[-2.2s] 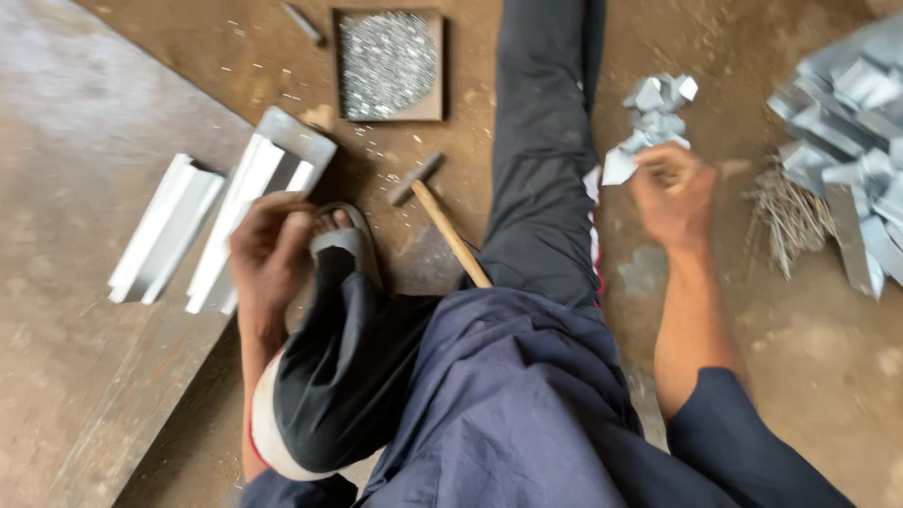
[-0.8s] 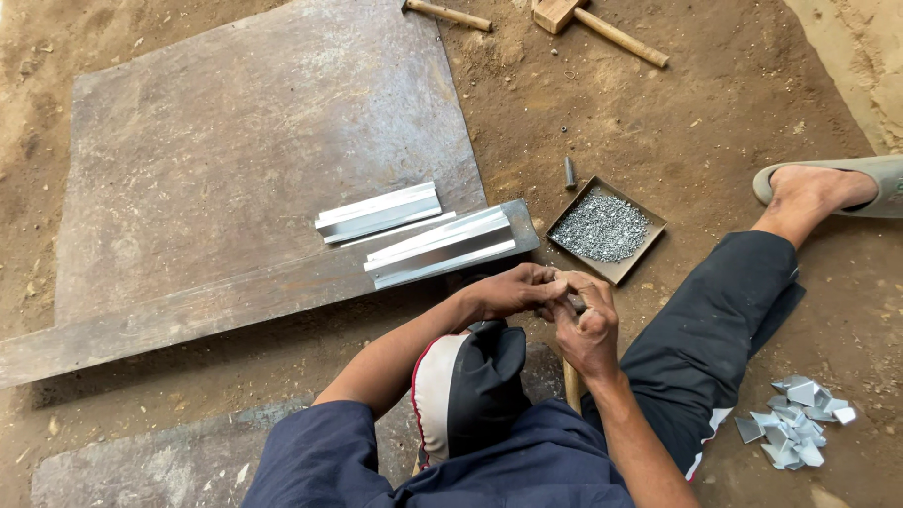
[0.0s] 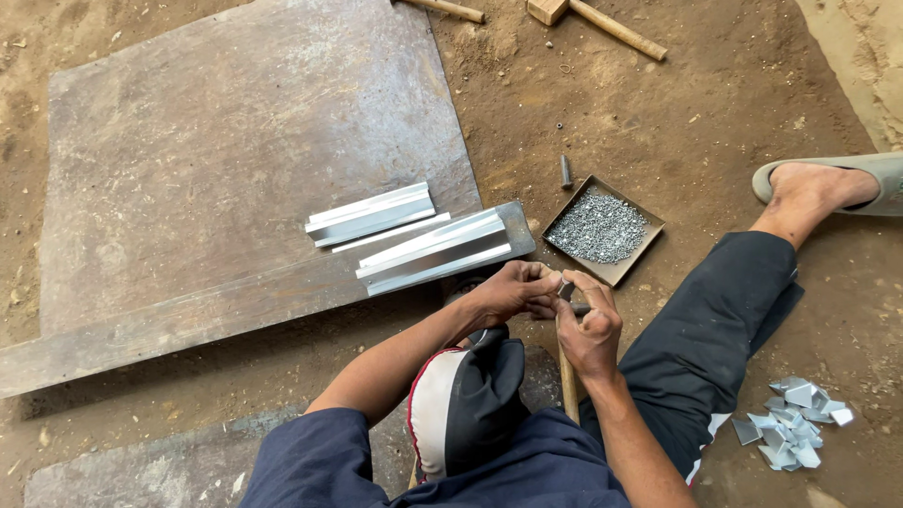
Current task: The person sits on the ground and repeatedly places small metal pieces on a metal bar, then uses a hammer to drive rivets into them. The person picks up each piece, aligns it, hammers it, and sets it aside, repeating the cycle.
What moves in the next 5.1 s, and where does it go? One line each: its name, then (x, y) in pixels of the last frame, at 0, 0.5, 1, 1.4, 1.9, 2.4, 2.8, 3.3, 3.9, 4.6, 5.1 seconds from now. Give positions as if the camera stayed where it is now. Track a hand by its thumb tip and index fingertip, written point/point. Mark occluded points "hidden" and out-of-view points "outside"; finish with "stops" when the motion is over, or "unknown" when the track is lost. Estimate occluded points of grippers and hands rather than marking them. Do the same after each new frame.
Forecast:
wooden-handled hammer: (567, 370) (567, 370) (567, 370) (567, 370) (562, 355) (581, 272) (587, 321) (563, 364) stops
folded sheet-metal channel: (433, 251) (432, 261) (460, 264) (459, 265) (461, 262) (463, 258) (461, 255) (462, 253) (464, 252) (459, 239) (457, 233)
small sheet-metal end cap: (564, 288) (558, 259) (540, 236) hidden hidden hidden hidden hidden hidden hidden hidden
left hand: (559, 281)/(555, 294) (492, 262)/(480, 229) (504, 261)/(496, 234) (505, 260)/(497, 236) (532, 256)/(541, 214) (536, 241)/(542, 213) (531, 239)/(541, 213) (529, 238)/(542, 222) (536, 225)/(542, 213) (539, 193)/(538, 214) (531, 174)/(532, 202)
right hand: (559, 297)/(568, 275) (555, 270)/(558, 246) (535, 248)/(528, 223) (528, 251)/(538, 218) (543, 365)/(556, 372) (571, 291)/(571, 296) (572, 340)/(572, 341) (604, 252)/(603, 247) (612, 226)/(611, 231) (533, 240)/(533, 236) (524, 216)/(529, 205)

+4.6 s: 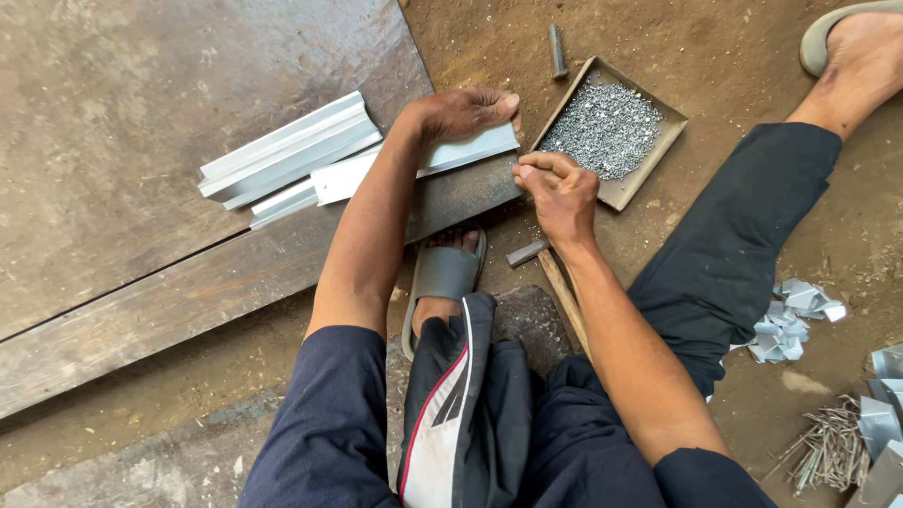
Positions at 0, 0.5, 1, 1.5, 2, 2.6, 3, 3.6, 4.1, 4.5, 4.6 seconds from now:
wooden-handled hammer: (559, 286) (559, 286) (569, 292) (557, 187) (560, 184) (550, 167) (620, 269) (582, 235) (565, 279) stops
folded sheet-metal channel: (416, 159) (411, 150) (415, 158) (417, 162) (415, 161) (413, 157) (415, 154) (451, 238) stops
left hand: (534, 101)/(527, 123) (521, 71)/(519, 107) (523, 94)/(521, 123) (528, 93)/(523, 109) (528, 92)/(520, 89) (523, 84)/(520, 92) (501, 150)/(512, 97) (494, 225)/(525, 195) stops
right hand: (523, 166)/(522, 158) (511, 135)/(516, 116) (560, 319)/(569, 324) (563, 222)/(566, 250) (566, 218)/(556, 257) (553, 207)/(559, 226) (606, 299)/(612, 327) (594, 251)/(598, 287) (562, 302)/(575, 315) (624, 163)/(617, 155) (619, 159)/(611, 161)

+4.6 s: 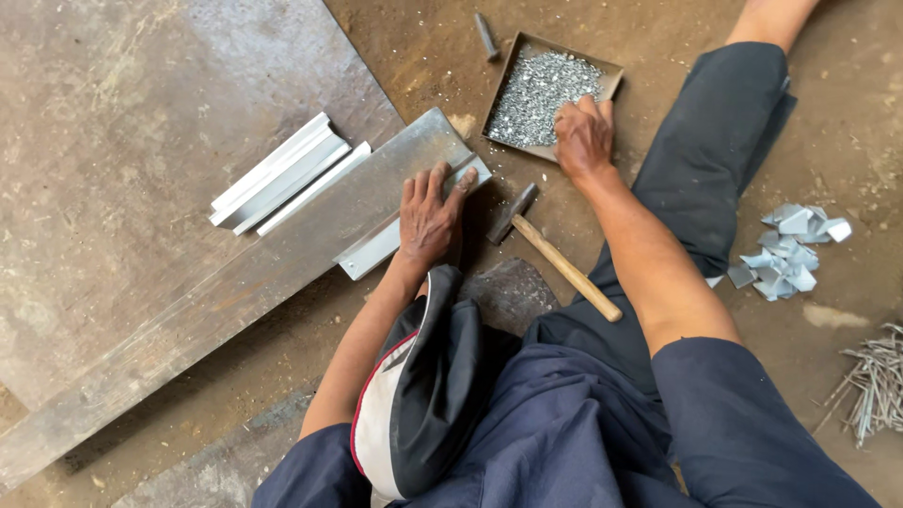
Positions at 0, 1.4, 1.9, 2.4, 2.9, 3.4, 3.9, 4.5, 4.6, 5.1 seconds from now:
wooden-handled hammer: (550, 254) (550, 254) (550, 254) (550, 254) (547, 251) (531, 189) (518, 191) (523, 193) (539, 176) (577, 154)
left hand: (455, 203)/(472, 167) (466, 225)/(484, 196) (454, 199)/(464, 164) (471, 190)/(455, 138) (473, 181)/(469, 132) stops
right hand: (557, 118)/(550, 122) (476, 162)/(471, 156) (478, 148)/(471, 141) (466, 150)/(465, 139) (515, 251)/(532, 217) (544, 228)/(549, 246) (529, 228)/(534, 237) (537, 219)/(528, 254) (554, 225)/(538, 255) (565, 243)/(561, 248)

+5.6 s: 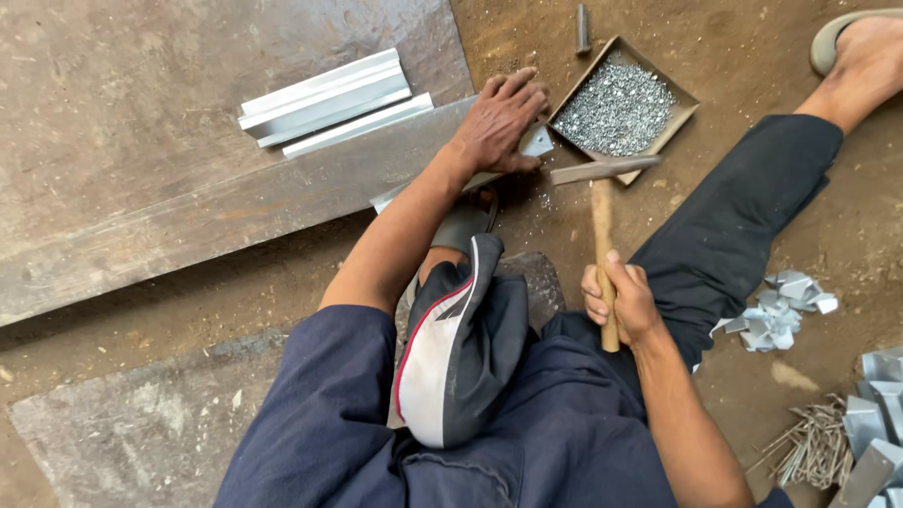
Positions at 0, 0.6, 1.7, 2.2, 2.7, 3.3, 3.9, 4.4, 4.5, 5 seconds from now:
wooden-handled hammer: (604, 233) (557, 256) stops
folded sheet-metal channel: (463, 171) (505, 173) (886, 489) hidden hidden hidden hidden hidden hidden hidden
folded sheet-metal channel: (323, 96) (323, 96) (323, 96) (323, 96) (325, 90) (321, 92) (303, 89) (381, 163) (381, 163) (404, 166)
left hand: (540, 163)/(551, 104) (538, 183)/(574, 137) (509, 146)/(515, 128) (414, 119)/(411, 104) (352, 85)/(342, 51) (338, 102)/(348, 60) (327, 103)/(330, 67) (393, 185)/(392, 153) (391, 184)/(389, 152) (387, 175)/(379, 139)
right hand: (598, 257)/(594, 291) (560, 259)/(588, 225) outside/(897, 497) (850, 337)/(848, 333) (632, 135)/(637, 153) (647, 138)/(645, 169) (644, 155)/(644, 183) (784, 352)/(776, 356) (754, 370)/(747, 370) (721, 313)/(719, 320)

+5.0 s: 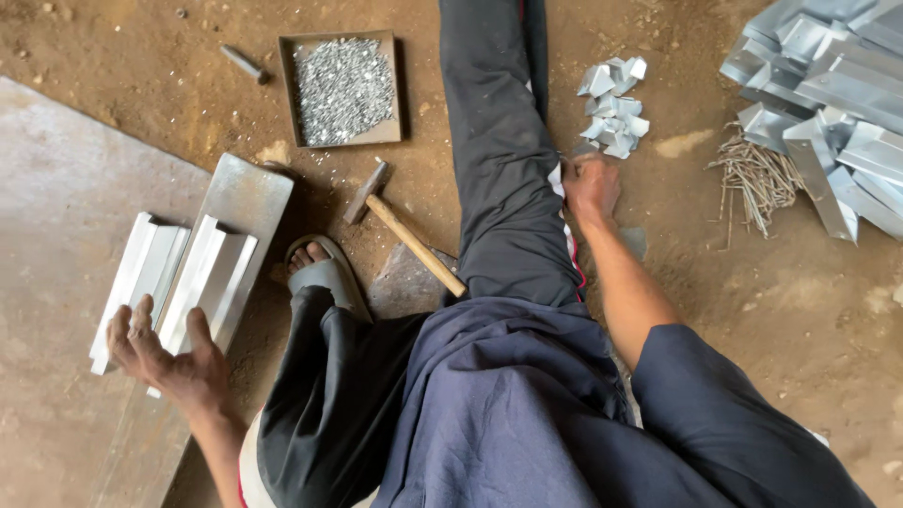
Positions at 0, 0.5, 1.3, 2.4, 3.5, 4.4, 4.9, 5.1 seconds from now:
wooden-handled hammer: (402, 233) (402, 233) (402, 233) (402, 233) (402, 233) (402, 233) (400, 195) (349, 130)
folded sheet-metal channel: (202, 296) (164, 316) (153, 325) (153, 325) (152, 300) (153, 263) (146, 248) (152, 241)
small sheet-metal end cap: (581, 151) (510, 171) (346, 218) (338, 218) (315, 169) (265, 163) hidden hidden
left hand: (197, 315)/(152, 302) (233, 273)/(215, 257) (341, 229)/(356, 223) (348, 230)/(295, 153) (235, 256)/(193, 245) (259, 216)/(214, 194) (258, 172)/(234, 144) (250, 166)/(228, 139)
right hand: (563, 149)/(570, 155) (569, 149)/(569, 146) (361, 247)/(351, 237) (346, 239)/(326, 214) (313, 188)/(289, 162) (300, 202)/(261, 147) (402, 212)/(421, 224) (359, 159)/(377, 182)

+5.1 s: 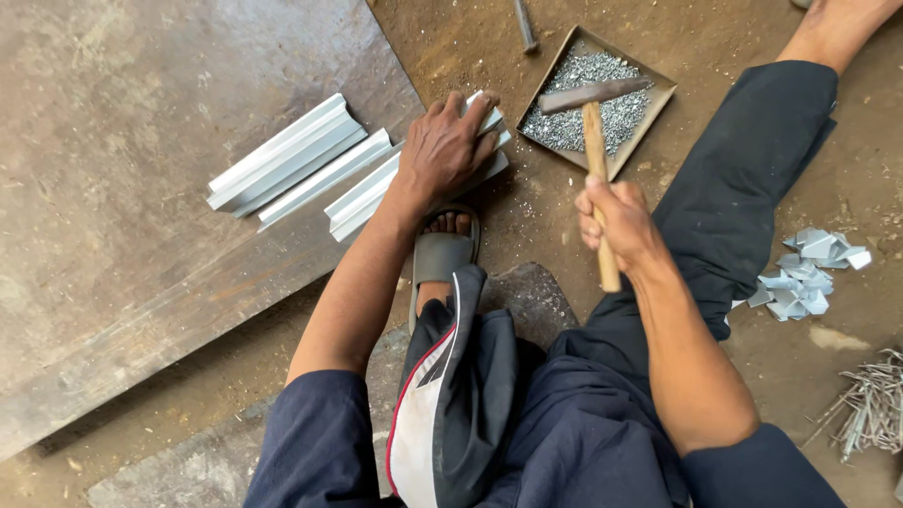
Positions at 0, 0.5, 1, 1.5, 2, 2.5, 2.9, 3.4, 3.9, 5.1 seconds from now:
wooden-handled hammer: (595, 158) (572, 234) (554, 269) (554, 269) (554, 269) (554, 269) (557, 265) (536, 167) (512, 137) (521, 157)
folded sheet-metal channel: (416, 169) (417, 167) (415, 167) (393, 157) (381, 150) (377, 140) (382, 154) (381, 158) (381, 158) (372, 159)
left hand: (494, 135)/(493, 98) (490, 139)/(498, 97) (490, 140)/(500, 112) (492, 106)/(489, 94) (484, 75)/(495, 100) (470, 61)/(483, 92) (481, 80)/(493, 108) (486, 71)/(499, 89) (491, 72)/(494, 69) (483, 61)/(493, 80)
right hand: (585, 188)/(585, 217) (566, 254)/(572, 276) (583, 119)/(588, 109) (613, 103)/(617, 126) (510, 144)/(505, 139) (493, 127)/(499, 107) (549, 288)/(573, 289) (551, 201)/(549, 221) (529, 185)/(540, 213) (533, 182)/(540, 201)

